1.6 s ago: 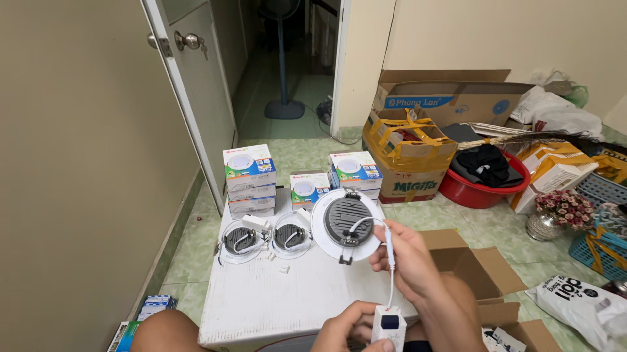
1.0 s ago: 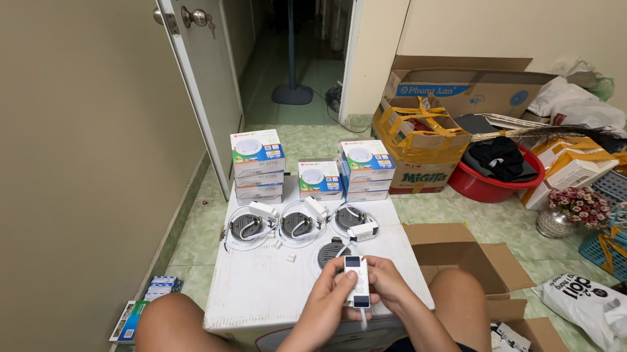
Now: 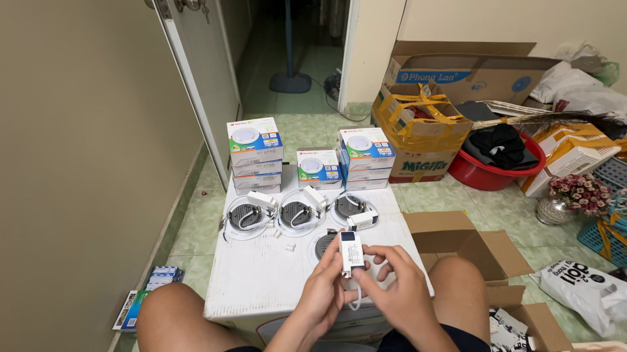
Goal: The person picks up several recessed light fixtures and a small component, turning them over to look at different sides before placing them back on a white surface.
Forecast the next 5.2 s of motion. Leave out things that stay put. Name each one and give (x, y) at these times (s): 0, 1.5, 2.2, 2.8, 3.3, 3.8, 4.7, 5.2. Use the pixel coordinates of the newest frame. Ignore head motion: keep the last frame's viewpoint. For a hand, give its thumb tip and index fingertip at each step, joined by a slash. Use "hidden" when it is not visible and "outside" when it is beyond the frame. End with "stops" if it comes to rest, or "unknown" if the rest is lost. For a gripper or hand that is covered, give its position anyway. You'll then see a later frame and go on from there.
left hand: (343, 256)/(346, 233) (356, 264)/(352, 242) (362, 283)/(350, 245) (362, 285)/(353, 250) (360, 276)/(354, 252) (351, 269)/(356, 258) stops
right hand: (361, 271)/(363, 255) (363, 265)/(351, 261) (370, 265)/(350, 255) (373, 264)/(349, 258) (365, 265)/(347, 267) (365, 269)/(357, 266) (354, 281)/(362, 272) (356, 286)/(360, 273)

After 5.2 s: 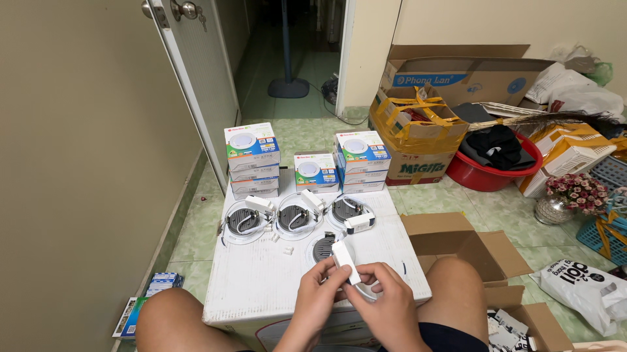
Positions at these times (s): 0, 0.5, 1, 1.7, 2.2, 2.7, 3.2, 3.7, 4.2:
small white LED driver with cable: (345, 262) (341, 261) (338, 259) (343, 258) (347, 249) (347, 240) (337, 227) (327, 232) (335, 245)
left hand: (348, 267)/(351, 257) (343, 267)/(352, 259) (333, 268)/(344, 253) (337, 264)/(335, 255) (344, 241)/(338, 225) (354, 238)/(351, 248) (336, 234)/(327, 229) (313, 234)/(320, 228) (327, 252)/(329, 239)
right hand: (352, 287)/(356, 274) (350, 285)/(353, 273) (346, 285)/(340, 278) (353, 287)/(354, 263) (357, 275)/(358, 247) (353, 277)/(357, 244) (340, 293)/(332, 278) (347, 295)/(340, 288) (349, 298)/(343, 292)

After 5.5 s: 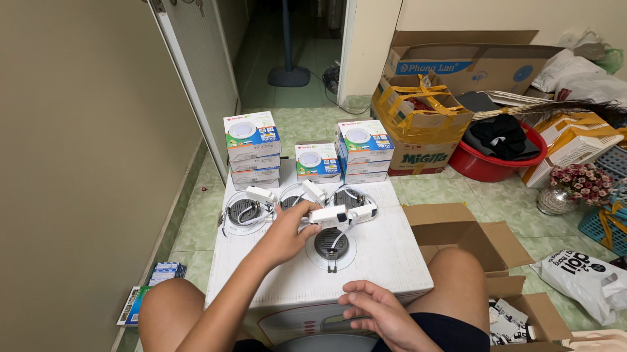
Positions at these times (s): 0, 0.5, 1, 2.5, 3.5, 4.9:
round white recessed downlight: (331, 244) (331, 244) (331, 244) (339, 261) (345, 303) (344, 285)
small white LED driver with cable: (328, 216) (322, 240) (311, 254) (301, 261) (330, 282) (336, 319)
left hand: (320, 228)/(322, 217) (321, 250)/(317, 236) (307, 264)/(311, 259) (312, 274)/(307, 258) (339, 298)/(345, 255) (314, 331)/(334, 301)
right hand: (350, 295)/(343, 291) (352, 281)/(346, 277) (336, 260)/(349, 231) (344, 278)/(336, 234) (369, 314)/(337, 254) (384, 318)/(360, 265)

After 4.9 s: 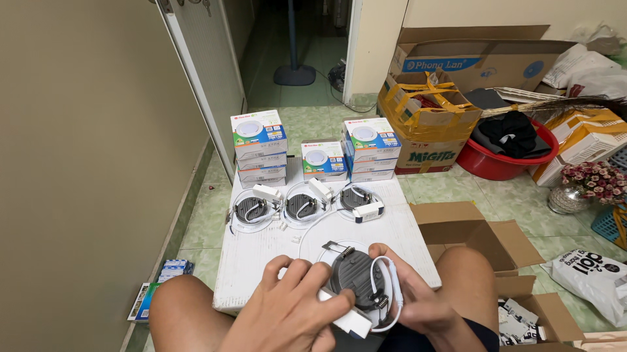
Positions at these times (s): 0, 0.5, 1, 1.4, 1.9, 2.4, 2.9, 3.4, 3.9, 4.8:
round white recessed downlight: (357, 280) (350, 281) (343, 275) (340, 277) (348, 273) (337, 274) (361, 301) (372, 311) (376, 328) (361, 317)
small white LED driver with cable: (346, 316) (331, 294) (311, 287) (300, 284) (306, 274) (300, 285) (322, 304) (344, 316) (345, 329) (324, 316)
left hand: (325, 327)/(344, 297) (317, 301)/(334, 280) (327, 287)/(296, 242) (316, 284)/(294, 232) (324, 282)/(313, 242) (357, 312)/(304, 246) (352, 317)/(333, 263) (357, 311)/(348, 276) (360, 333)/(351, 277) (359, 339)/(332, 260)
right hand: (395, 315)/(370, 262) (371, 286)/(365, 259) (361, 294)/(360, 254) (359, 299)/(359, 255) (357, 310)/(377, 263) (378, 292)/(373, 258) (384, 269)/(369, 265) (405, 269)/(391, 269) (374, 272)/(363, 256) (365, 276)/(354, 268)

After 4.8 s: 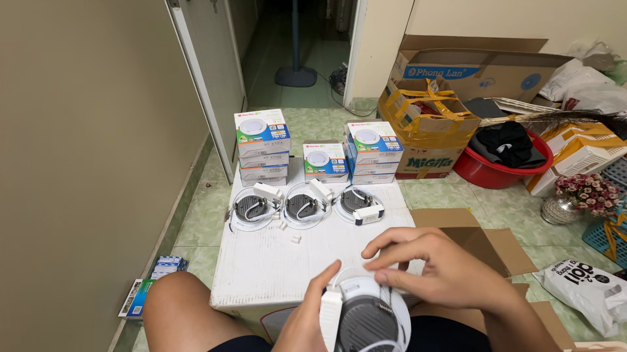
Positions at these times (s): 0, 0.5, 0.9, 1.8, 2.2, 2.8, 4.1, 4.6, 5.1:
round white recessed downlight: (368, 320) (342, 286) (346, 279) (357, 289) (357, 294) (352, 301) hidden hidden (448, 265)
small white LED driver with cable: (330, 318) (301, 295) (308, 291) (326, 303) (322, 307) (316, 313) hidden hidden (420, 262)
white and blue downlight product box: (325, 162) (325, 162) (325, 162) (325, 162) (325, 162) (325, 162) (332, 152) (332, 142) (356, 139)
left hand: (366, 341)/(338, 262) (360, 324)/(314, 247) (369, 313)/(312, 241) (334, 286)/(333, 241) (321, 281)/(332, 243) (322, 291)/(326, 262) (343, 145)/(308, 136) (338, 139)/(311, 123) (352, 137)/(343, 112)
right hand: (375, 278)/(363, 270) (385, 280)/(380, 272) (367, 296)/(364, 238) (372, 296)/(370, 259) (374, 303)/(369, 259) (359, 327)/(362, 265) unknown

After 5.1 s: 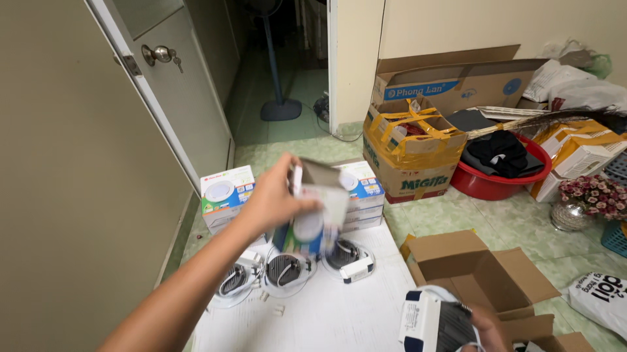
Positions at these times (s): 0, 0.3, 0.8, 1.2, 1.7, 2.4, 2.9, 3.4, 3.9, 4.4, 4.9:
round white recessed downlight: (451, 323) (405, 314) (366, 294) (366, 296) (334, 331) (313, 344) (312, 346) (314, 348) (314, 344) (313, 351) (325, 329)
small white LED driver with cable: (419, 321) (375, 312) (331, 292) (327, 302) (294, 336) (274, 346) (274, 346) (278, 349) (281, 347) outside hidden
white and blue downlight product box: (313, 210) outside outside outside outside outside outside outside outside outside (318, 346)
left hand: (313, 202)/(300, 175) (340, 314)/(323, 285) outside/(301, 318) outside/(300, 318) outside/(296, 318) outside/(280, 332) outside/(277, 336) outside/(282, 337) outside/(288, 332) outside/(279, 325) (270, 324)/(272, 306)
right hand: (462, 340)/(470, 301) (426, 323)/(415, 284) (374, 307)/(385, 273) (367, 322)/(385, 277) outside/(348, 319) outside/(321, 335) outside/(318, 339) outside/(321, 343) (350, 347)/(328, 344) (352, 346)/(339, 345) outside/(343, 309)

